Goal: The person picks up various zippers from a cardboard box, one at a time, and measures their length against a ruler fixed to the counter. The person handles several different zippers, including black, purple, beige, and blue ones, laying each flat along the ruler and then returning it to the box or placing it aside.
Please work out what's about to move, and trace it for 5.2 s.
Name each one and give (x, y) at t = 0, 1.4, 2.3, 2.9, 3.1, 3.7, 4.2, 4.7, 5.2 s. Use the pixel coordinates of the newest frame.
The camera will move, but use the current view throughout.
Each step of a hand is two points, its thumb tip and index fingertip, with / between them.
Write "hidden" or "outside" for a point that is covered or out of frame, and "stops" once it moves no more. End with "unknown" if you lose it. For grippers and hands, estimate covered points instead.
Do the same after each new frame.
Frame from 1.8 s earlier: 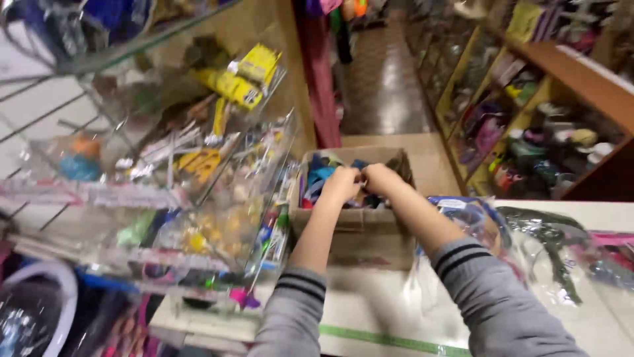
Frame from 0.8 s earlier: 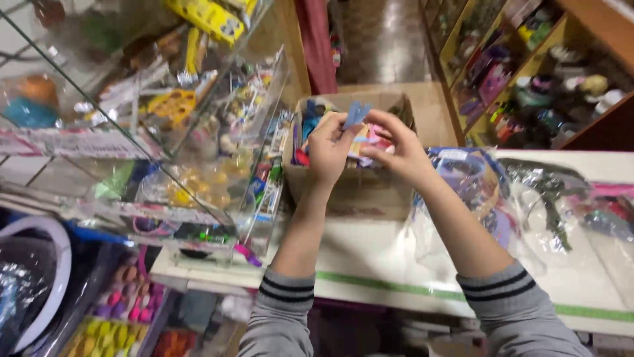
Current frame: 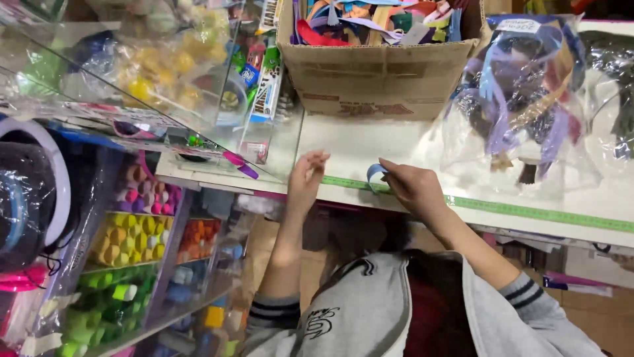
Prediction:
light blue zipper: (374, 177) (361, 169) (359, 180) (359, 176) (361, 174) (364, 173) (362, 173) (360, 174) (414, 191)
left hand: (324, 166)/(322, 154) (368, 174)/(368, 170) (307, 175)/(314, 157) (311, 179)/(317, 166) (311, 179)/(318, 166) (318, 177)/(319, 162) (318, 176)/(318, 161) (319, 176)/(319, 164) (411, 214)/(412, 211)
right hand: (389, 174)/(381, 162) (378, 171)/(369, 174) (407, 209)/(403, 202) (415, 189)/(409, 180) (416, 184)/(412, 177) (420, 183)/(416, 176) (427, 186)/(429, 176) (404, 180)/(404, 174) (417, 216)/(420, 212)

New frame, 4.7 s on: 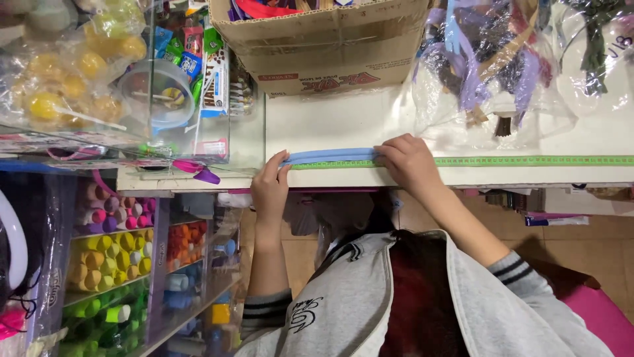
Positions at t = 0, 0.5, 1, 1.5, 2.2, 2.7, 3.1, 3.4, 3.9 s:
light blue zipper: (332, 156) (386, 167) (473, 83) (449, 39) stops
light blue zipper: hidden hidden hidden hidden outside outside (364, 103) (339, 133) (324, 144)
left hand: (289, 165)/(286, 153) (388, 190)/(389, 187) (445, 183)/(450, 170) (336, 104)/(335, 110) outside (276, 20)/(272, 11) (365, 135)/(353, 118) (342, 133)/(332, 124) (319, 148)/(329, 150)
right hand: (378, 155)/(376, 148) (395, 192)/(398, 187) (481, 106)/(493, 94) (469, 122)/(458, 126) outside outside (361, 104)/(374, 72) (341, 136)/(349, 122) (337, 142)/(330, 145)

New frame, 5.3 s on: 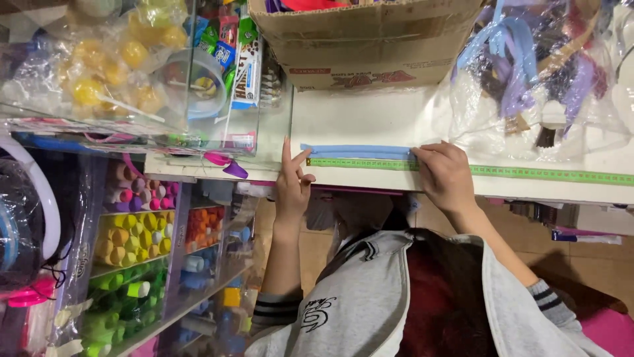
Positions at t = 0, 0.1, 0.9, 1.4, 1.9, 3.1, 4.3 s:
light blue zipper: (359, 152) (358, 152) (359, 152) (355, 127) (441, 175) hidden hidden
left hand: (315, 181)/(284, 141) (316, 179)/(284, 140) (314, 163)/(290, 137) (319, 139)/(317, 140) (429, 190)/(433, 190) outside outside
right hand: (423, 156)/(414, 151) (424, 156)/(414, 150) (421, 156)/(413, 150) (390, 145)/(396, 136) (453, 194)/(457, 192) outside outside

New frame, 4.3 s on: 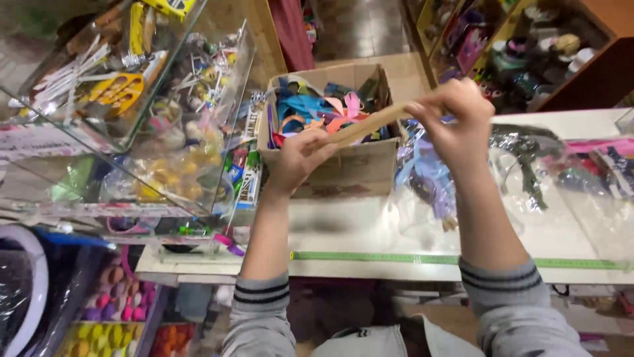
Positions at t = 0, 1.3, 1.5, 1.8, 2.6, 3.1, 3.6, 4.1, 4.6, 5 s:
beige zipper: (369, 124) (328, 214) (334, 222) (341, 225) (324, 235) (324, 243) (332, 240) (335, 239) (333, 244) (341, 224)
left hand: (339, 147)/(335, 148) (332, 213)/(332, 208) (334, 215)/(336, 213) (332, 213)/(337, 219) (295, 221)/(298, 233) (280, 260)/(277, 234) (284, 262)/(285, 233) (286, 262)/(288, 234) (294, 249)/(297, 244) (328, 237)/(325, 235)
right hand: (403, 106)/(413, 105) (333, 202)/(321, 192) (334, 205)/(324, 203) (348, 204)/(330, 210) (359, 242)/(353, 235) (373, 243)/(358, 237) (385, 251)/(375, 243) (384, 251)/(375, 244) (375, 245)/(372, 243) (360, 241)/(360, 239)

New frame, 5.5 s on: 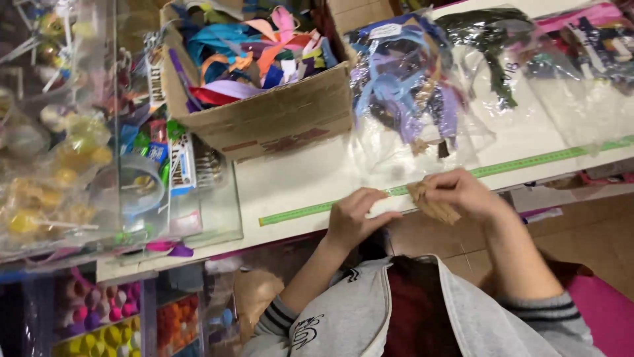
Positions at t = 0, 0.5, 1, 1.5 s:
beige zipper: (432, 201) (395, 57) (417, 63) (417, 63)
left hand: (398, 211)/(386, 199) (376, 168)/(372, 171) (356, 172)/(354, 175) (362, 175)/(358, 175)
right hand: (423, 196)/(426, 202) (392, 74)/(400, 53) (410, 155)/(409, 153) (371, 116)/(368, 106)

